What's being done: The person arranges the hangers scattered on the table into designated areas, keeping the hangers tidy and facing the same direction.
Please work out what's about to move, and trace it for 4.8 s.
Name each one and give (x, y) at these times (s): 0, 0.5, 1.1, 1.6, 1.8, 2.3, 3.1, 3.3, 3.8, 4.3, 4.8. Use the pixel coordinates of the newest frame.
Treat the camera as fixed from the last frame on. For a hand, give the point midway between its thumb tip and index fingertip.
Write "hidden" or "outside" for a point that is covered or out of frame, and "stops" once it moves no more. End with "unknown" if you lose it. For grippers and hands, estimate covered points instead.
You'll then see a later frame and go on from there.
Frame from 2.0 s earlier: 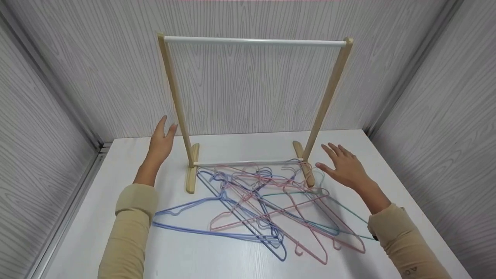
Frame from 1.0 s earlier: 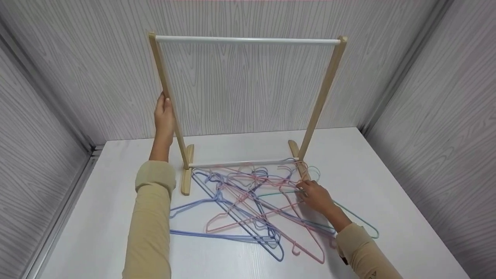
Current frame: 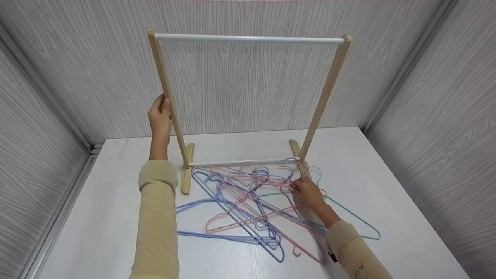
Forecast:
pink hanger with notched shoulders: (258, 203) (260, 200) (264, 203) (274, 183) (283, 163) (303, 130) (322, 97) (321, 99) (318, 101) (314, 97) (313, 97)
right hand: (289, 183) (291, 185) (292, 190) (303, 176) (312, 165) (332, 139) (350, 104) (348, 105) (342, 109) (335, 111) (333, 111)

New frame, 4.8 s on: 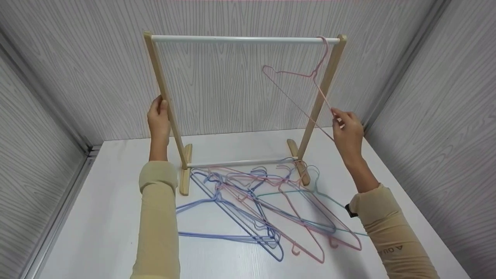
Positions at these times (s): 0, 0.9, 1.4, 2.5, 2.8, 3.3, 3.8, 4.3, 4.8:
right hand: (330, 110) (331, 111) (296, 142) (303, 185) (304, 185) (306, 184) (304, 182) (303, 179) (300, 177)

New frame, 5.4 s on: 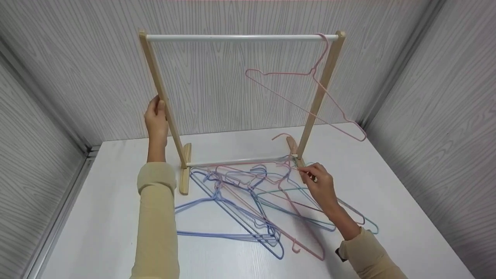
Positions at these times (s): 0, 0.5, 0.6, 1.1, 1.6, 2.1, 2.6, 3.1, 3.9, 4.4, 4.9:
pink hanger with small strap hooks: (290, 183) (294, 156) (297, 151) (306, 107) (307, 95) (297, 104) (296, 100) (297, 99) (292, 95) stops
right hand: (296, 167) (303, 145) (306, 137) (317, 94) (315, 75) (306, 82) (304, 84) (306, 84) (309, 91) (310, 94) (315, 94)

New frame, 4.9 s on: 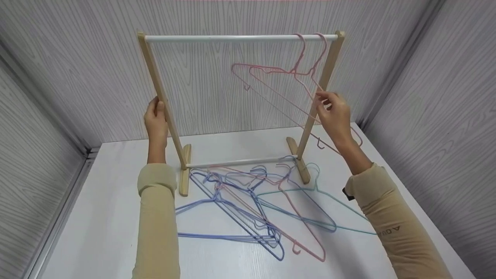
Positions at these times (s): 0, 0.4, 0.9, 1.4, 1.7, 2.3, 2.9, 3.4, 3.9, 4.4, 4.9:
pale lavender-blue hanger: (286, 192) (286, 192) (286, 192) (286, 192) (286, 192) (295, 192) (326, 194) (331, 195) stops
right hand: (314, 94) (304, 100) (279, 143) (292, 175) (297, 182) (306, 182) (341, 187) (347, 189) (295, 198) (286, 196) (285, 195)

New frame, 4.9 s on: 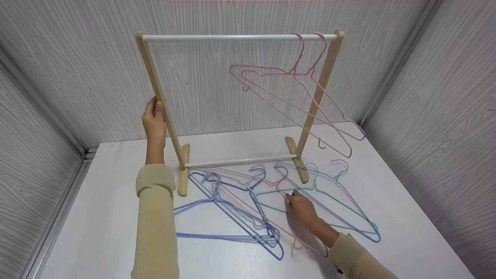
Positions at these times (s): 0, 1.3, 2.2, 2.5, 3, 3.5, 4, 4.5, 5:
pink hanger with small strap hooks: (270, 201) (256, 191) (261, 157) (269, 119) (277, 97) (277, 102) (276, 101) stops
right hand: (284, 195) (270, 182) (278, 153) (289, 117) (293, 89) (291, 95) stops

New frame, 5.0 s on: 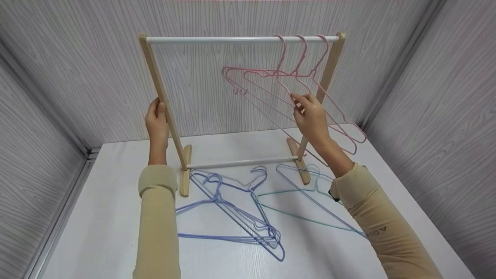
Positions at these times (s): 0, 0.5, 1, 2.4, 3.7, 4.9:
right hand: (290, 98) (291, 99) (294, 101) (282, 170) (344, 188) (338, 188)

